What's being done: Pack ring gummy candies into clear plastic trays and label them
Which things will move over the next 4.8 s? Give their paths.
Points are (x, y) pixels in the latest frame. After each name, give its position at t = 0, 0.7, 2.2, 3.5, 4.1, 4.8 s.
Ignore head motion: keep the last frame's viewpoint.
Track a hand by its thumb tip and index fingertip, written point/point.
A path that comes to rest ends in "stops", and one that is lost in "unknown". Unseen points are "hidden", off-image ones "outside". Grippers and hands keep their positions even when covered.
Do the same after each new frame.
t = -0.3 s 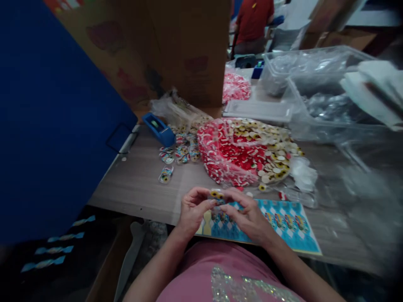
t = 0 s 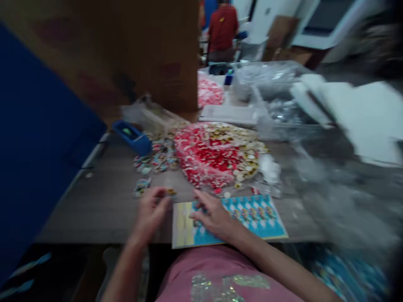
labeled clear candy tray: (166, 193) hidden (149, 177) stops
clear plastic tray: (264, 191) (268, 187) (259, 191) (212, 213) (210, 215) (206, 206)
red and white gummy: (255, 191) (255, 191) (255, 192) (211, 207) (211, 206) (210, 197)
eyeball gummy: hidden hidden hidden (239, 184) (223, 194) (209, 210)
right hand: (194, 212)/(192, 198) (274, 188)/(266, 184) (262, 191)/(264, 192) (237, 189)/(236, 188) (230, 195)/(226, 196) (224, 219)/(219, 215)

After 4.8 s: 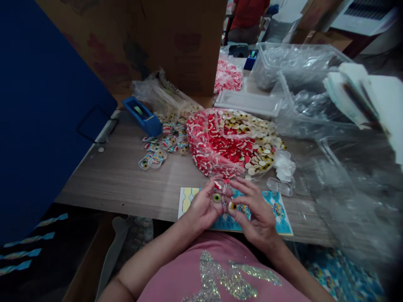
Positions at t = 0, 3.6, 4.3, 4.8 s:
clear plastic tray: (220, 193) (211, 188) (233, 195) (232, 194)
red and white gummy: (219, 185) (210, 186) (230, 188) (234, 186)
eyeball gummy: (217, 198) hidden (226, 201) (227, 197)
left hand: (215, 178)/(223, 176) (203, 177)/(216, 173) (229, 180)/(233, 176) (239, 182)/(235, 180)
right hand: (234, 208)/(229, 204) (190, 231)/(183, 222) (242, 202)/(236, 192) (294, 179)/(287, 172)

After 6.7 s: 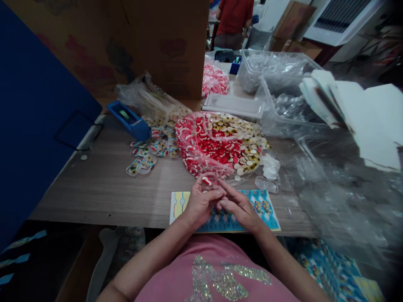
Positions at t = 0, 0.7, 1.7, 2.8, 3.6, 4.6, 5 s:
clear plastic tray: (208, 186) (200, 186) (202, 190) (208, 194) (175, 183) (184, 195) (181, 191)
red and white gummy: (207, 182) (198, 182) (196, 182) (210, 190) (179, 176) (186, 192) (184, 187)
clear plastic lid: (213, 181) (205, 181) (208, 185) (208, 193) (174, 182) (182, 194) (180, 191)
left hand: (224, 192)/(213, 175) (212, 188)/(204, 173) (204, 180)/(203, 174) (219, 209)/(219, 181) (177, 182)/(173, 182) (180, 199)/(181, 196) (181, 195)/(180, 194)
right hand: (221, 201)/(216, 179) (217, 202)/(210, 183) (217, 200)/(214, 179) (212, 193)/(205, 176) (197, 192)/(195, 189) (203, 204)/(197, 193) (200, 208)/(196, 209)

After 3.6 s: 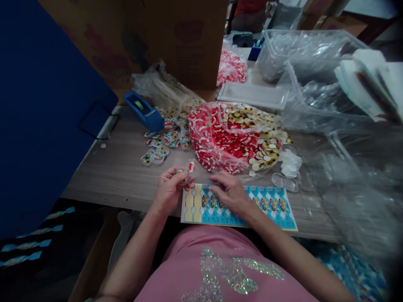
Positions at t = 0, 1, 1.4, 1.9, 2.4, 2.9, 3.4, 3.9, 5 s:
clear plastic tray: (188, 174) (195, 186) (193, 183) (205, 189) (206, 189) (206, 190) (207, 189) (211, 190) (212, 190)
red and white gummy: (191, 167) (198, 183) (196, 179) (211, 187) hidden hidden hidden hidden hidden
clear plastic lid: (188, 173) (196, 186) (193, 182) (206, 189) hidden hidden hidden hidden hidden
blue label sticker: (205, 204) (205, 204) (206, 204) (217, 189) (210, 189) (209, 190) (211, 188) (218, 187) (216, 189)
left hand: (190, 173)/(186, 173) (193, 190)/(193, 188) (193, 186)/(192, 185) (208, 190)/(206, 189) (206, 193)/(210, 193) (205, 195)/(208, 195) (210, 191)/(209, 195) (214, 194)/(214, 198) (214, 192)/(209, 194)
right hand: (209, 185)/(207, 181) (215, 196)/(209, 185) (212, 200)/(207, 202) (222, 194)/(221, 196) (218, 188)/(219, 191) (217, 189)/(217, 192) (216, 190)/(217, 188) (220, 191)/(219, 193) (216, 199)/(218, 203)

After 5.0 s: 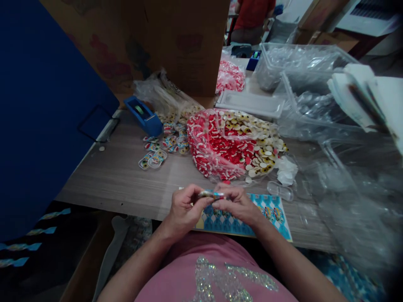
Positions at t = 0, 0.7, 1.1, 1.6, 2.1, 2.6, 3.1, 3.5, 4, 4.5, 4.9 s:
clear plastic tray: (208, 195) (204, 182) (202, 188) (203, 188) (202, 188) (172, 158) (169, 161) stops
red and white gummy: hidden (204, 177) (203, 185) (204, 186) (204, 188) hidden hidden hidden hidden hidden hidden
blue label sticker: (212, 195) (210, 184) (209, 188) (205, 187) (201, 190) (173, 157) (169, 161) stops
clear plastic tray: (280, 191) (280, 191) (280, 191) (280, 191) (280, 191) (280, 191) (286, 185) (270, 185) (246, 183) (223, 188) (222, 189)
left hand: (210, 198)/(205, 200) (206, 187)/(204, 188) (205, 196)/(203, 189) (206, 194)/(207, 191) (207, 197)/(200, 195) (169, 158)/(164, 152) (224, 186)/(224, 185) (277, 194)/(269, 169) (260, 189)/(251, 173) (221, 174)/(229, 171) (223, 177)/(226, 177)
right hand: (212, 205)/(214, 209) (213, 185)/(211, 185) (213, 188)/(227, 177) (216, 187)/(213, 185) (210, 192)/(200, 193) (254, 188)/(248, 185) (285, 190)/(280, 191) (277, 190)/(273, 193) (283, 192)/(281, 189) (247, 165)/(248, 168) (255, 169)/(253, 163)

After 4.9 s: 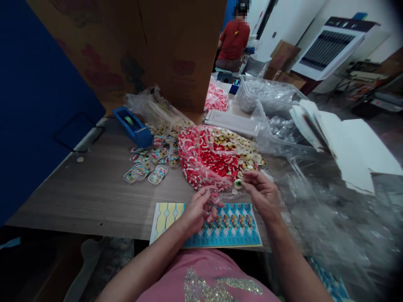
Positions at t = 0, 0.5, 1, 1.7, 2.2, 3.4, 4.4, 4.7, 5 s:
eyeball gummy: (238, 184) (210, 194) (210, 195) (209, 196) (211, 190) (213, 191) (212, 192) stops
eyeball gummy: hidden hidden hidden (215, 199) (217, 195) (218, 192) (216, 194) (215, 197) (215, 197)
right hand: (241, 182)/(239, 177) (235, 177)/(231, 178) (234, 183)/(234, 184) (217, 196)/(214, 199) (223, 194)/(218, 191) (220, 194)/(215, 193) (214, 205)/(210, 208) (222, 199)/(216, 197) (218, 199)/(215, 199)

